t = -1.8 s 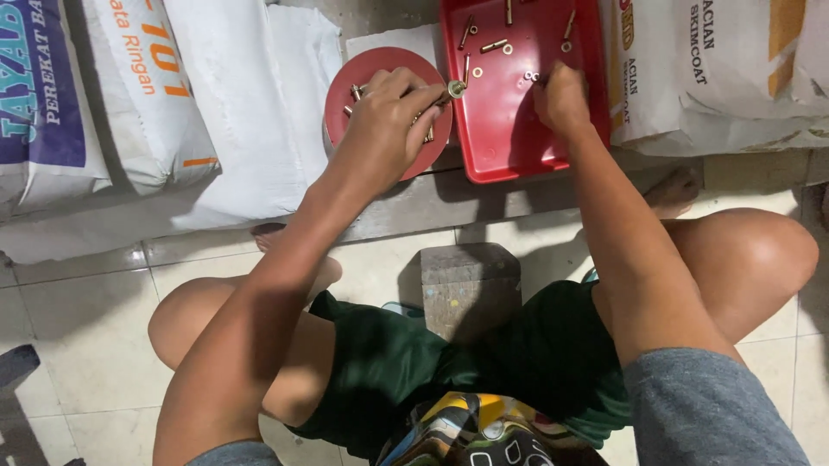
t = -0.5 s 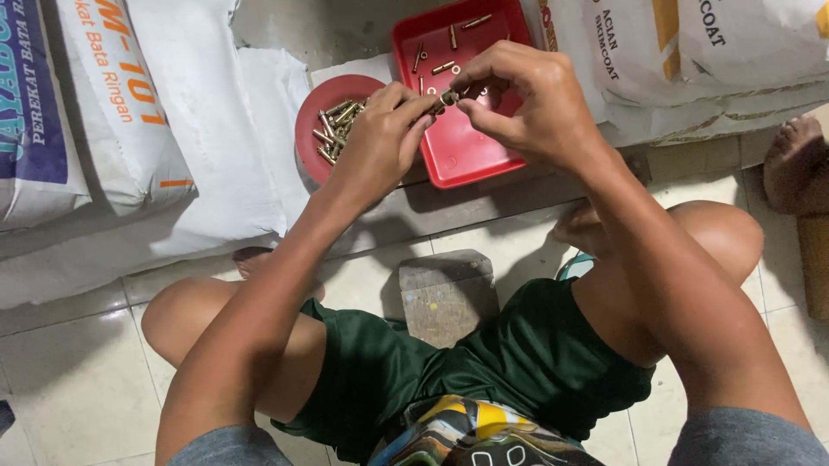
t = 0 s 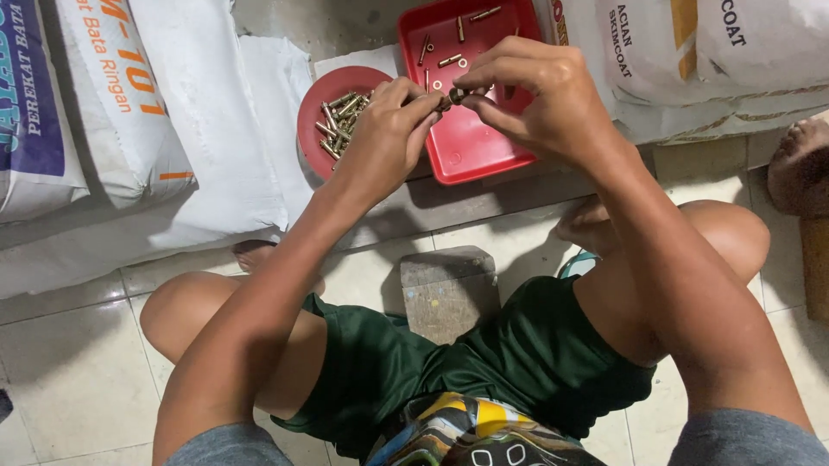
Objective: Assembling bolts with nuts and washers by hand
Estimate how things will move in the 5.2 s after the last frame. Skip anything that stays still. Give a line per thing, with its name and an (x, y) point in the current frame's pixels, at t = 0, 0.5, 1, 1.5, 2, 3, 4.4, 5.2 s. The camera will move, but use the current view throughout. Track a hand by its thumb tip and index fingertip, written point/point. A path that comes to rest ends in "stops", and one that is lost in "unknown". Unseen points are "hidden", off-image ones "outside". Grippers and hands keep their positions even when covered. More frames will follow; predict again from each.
brass anchor bolt with washer: (447, 101) (445, 103) (446, 102) (450, 101) (450, 102) (436, 105) (355, 117) hidden
left hand: (432, 118)/(443, 101) (433, 117)/(444, 99) (435, 117)/(446, 100) (432, 117)/(447, 99) (433, 118)/(442, 109) (422, 119)/(432, 98) (347, 132)/(342, 124) (350, 113)/(347, 103)
right hand: (479, 104)/(464, 84) (459, 96)/(477, 87) (468, 96)/(479, 84) (472, 65)/(501, 83) (484, 101)/(462, 62) (469, 93)/(458, 69) (363, 111)/(377, 124) (478, 22)/(487, 24)

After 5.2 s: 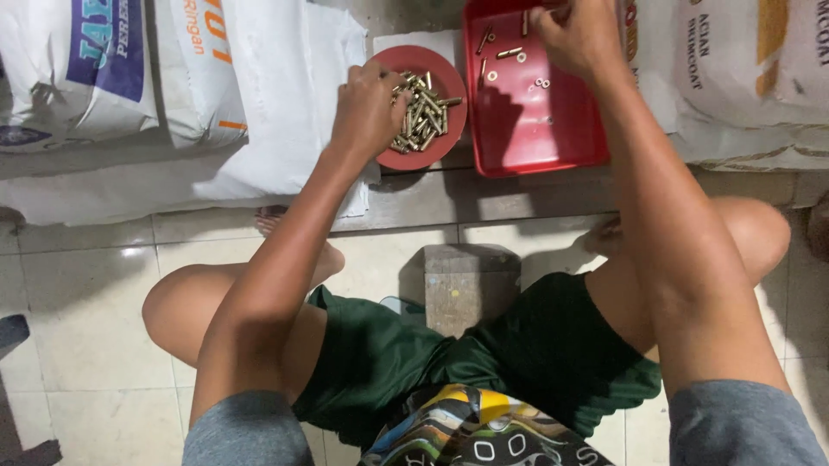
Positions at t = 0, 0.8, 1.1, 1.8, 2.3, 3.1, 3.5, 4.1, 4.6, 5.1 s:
brass anchor sleeve: (509, 53) (509, 53) (516, 34) (501, 33) (489, 106) (512, 36) (518, 17) outside outside outside
thin threaded bolt: (482, 70) (482, 70) (482, 70) (482, 70) (482, 70) (492, 50) outside outside hidden hidden
short brass sleeve: hidden hidden hidden outside (540, 92) (538, 100) stops
left hand: (404, 93)/(402, 83) (473, 68)/(473, 52) (489, 58)/(488, 47) (474, 49)/(481, 42) (479, 113)/(480, 110) (480, 82)/(487, 72) (484, 55)/(489, 39) (501, 35)/(510, 16) (502, 27)/(506, 3) (511, 25)/outside
right hand: (542, 19)/(550, 22) (541, 51)/(531, 56) (537, 47)/(530, 48) outside (538, 100)/(532, 96) (485, 77)/(488, 71) (537, 10)/outside outside outside outside

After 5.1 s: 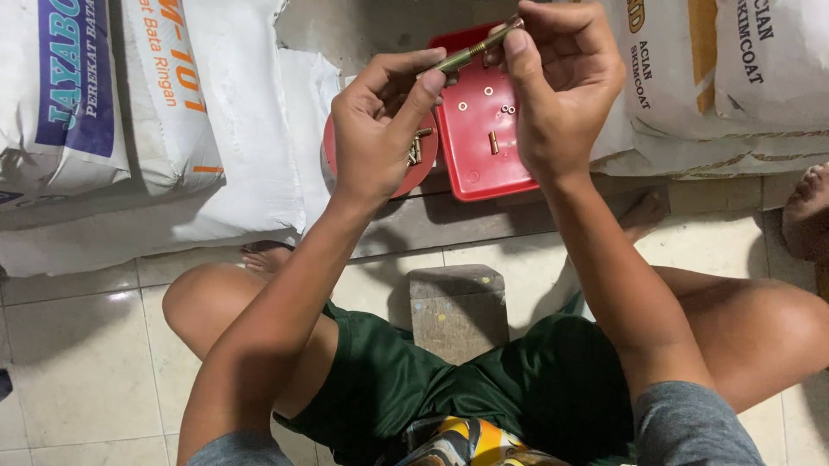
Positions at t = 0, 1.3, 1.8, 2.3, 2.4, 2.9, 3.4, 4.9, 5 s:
brass anchor sleeve: (453, 61) hidden (412, 101) (414, 109) (411, 110) (421, 104) (447, 102) (445, 145) (448, 150)
thin threaded bolt: hidden hidden (463, 69) (435, 55) (428, 55) (408, 83) hidden (372, 169) (374, 170)
flat metal washer: (462, 106) (462, 106) (462, 106) hidden hidden hidden (483, 70) (460, 143) (463, 147)
left hand: (439, 85)/(438, 59) (451, 106)/(452, 93) (411, 113)/(410, 101) (405, 120)/(407, 105) (406, 120)/(407, 107) (412, 116)/(414, 104) (438, 123)/(448, 102) (430, 155)/(438, 141) (433, 157)/(439, 143)
right hand: (513, 39)/(528, 16) (522, 63)/(524, 57) (490, 112)/(492, 100) (467, 108)/(470, 102) (466, 110)/(470, 103) (445, 67)/(447, 60) (502, 76)/(496, 58) (528, 147)/(534, 141) (525, 147)/(535, 139)

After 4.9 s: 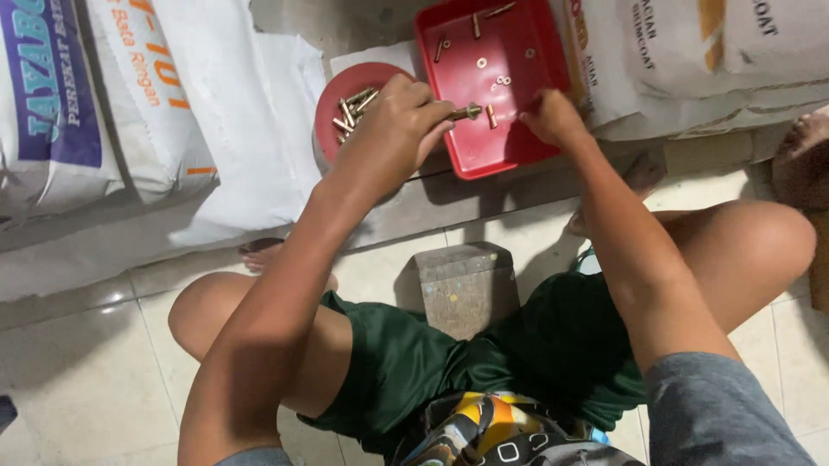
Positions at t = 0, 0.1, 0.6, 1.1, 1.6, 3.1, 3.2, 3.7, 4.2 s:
brass anchor sleeve: (460, 114) (463, 118) (465, 116) (461, 94) (473, 76) (486, 98) (486, 95) (468, 95) (435, 81)
thin threaded bolt: (471, 111) (474, 116) (477, 113) (472, 88) (482, 66) (497, 91) (495, 92) (480, 89) (447, 79)
flat metal washer: (473, 111) (476, 116) (476, 115) (473, 90) (484, 66) (497, 95) (497, 94) (482, 92) (460, 80)
small hex nut: (506, 80) (506, 80) (520, 71) (525, 50) hidden outside hidden (523, 19) (432, 36)
left hand: (445, 125)/(452, 110) (447, 127)/(454, 112) (452, 126)/(458, 110) (448, 107)/(453, 97) (461, 104)/(470, 81) (468, 115)/(477, 100) (466, 114)/(478, 97) (449, 115)/(456, 98) (408, 91)/(415, 67)
right hand: (528, 117)/(533, 110) (524, 118)/(533, 108) (517, 88)/(517, 70) (513, 38)/(515, 30) (506, 67)/(491, 38) (535, 100)/(510, 56) (528, 87)/(525, 80) (498, 58)/(508, 79) (477, 60)/(460, 65)

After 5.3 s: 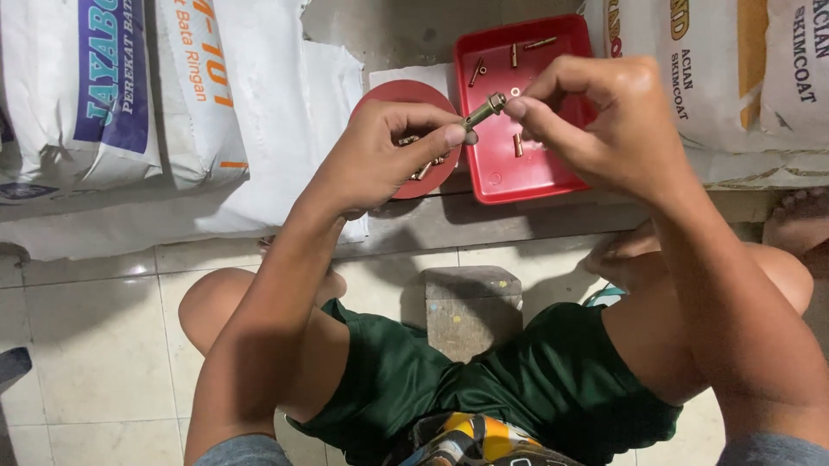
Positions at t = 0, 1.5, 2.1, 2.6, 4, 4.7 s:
brass anchor sleeve: (479, 114) (420, 125) hidden hidden hidden hidden
thin threaded bolt: (488, 107) (427, 121) hidden hidden hidden hidden
brass anchor sleeve: (513, 56) (513, 56) (513, 56) (513, 56) (491, 154) (496, 152)
brass anchor bolt: (540, 43) (540, 43) (540, 43) (540, 43) (531, 139) (504, 148)
left hand: (457, 140)/(467, 139) (413, 133)/(406, 111) (428, 109)/(428, 85) (488, 84)/(477, 79) (482, 146)/(478, 119) (479, 108)/(484, 106)
right hand: (516, 114)/(519, 105) (443, 121)/(440, 108) (574, 58)/(577, 53) (525, 83)/(519, 68) (517, 136)/(519, 122) (498, 127)/(493, 112)

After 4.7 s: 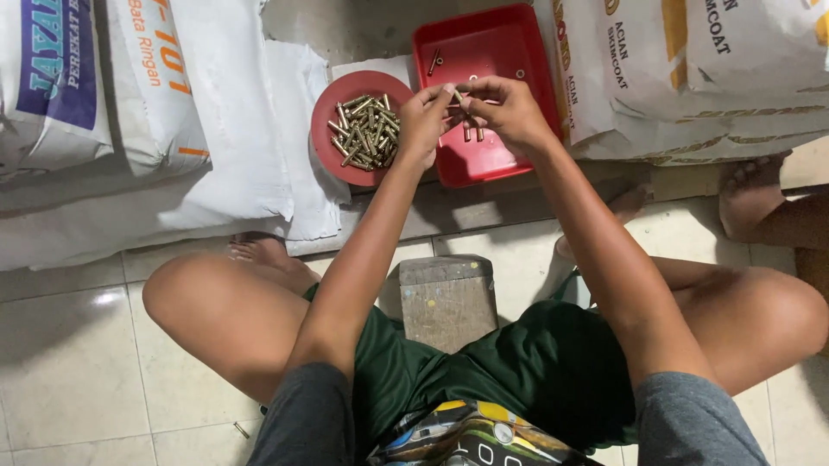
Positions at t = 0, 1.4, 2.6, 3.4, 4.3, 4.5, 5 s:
brass anchor bolt: (459, 98) (471, 58) (469, 51) (472, 66) (464, 58) (446, 34) (441, 78)
flat metal washer: (473, 79) hidden (460, 49) (458, 65) (458, 59) (440, 27) (447, 69)
small hex nut: (497, 92) (497, 92) (497, 92) (497, 92) hidden hidden (452, 64)
left hand: (448, 89)/(454, 88) (452, 94)/(452, 86) (446, 96)/(444, 83) (451, 92)/(453, 76) (443, 83)/(445, 68) (423, 54)/(426, 42) (424, 99)/(428, 88)
right hand: (467, 105)/(462, 91) (479, 49)/(478, 60) (470, 51)/(469, 43) (471, 65)/(465, 54) (497, 61)/(496, 54) outside/(506, 10) (464, 73)/(455, 51)

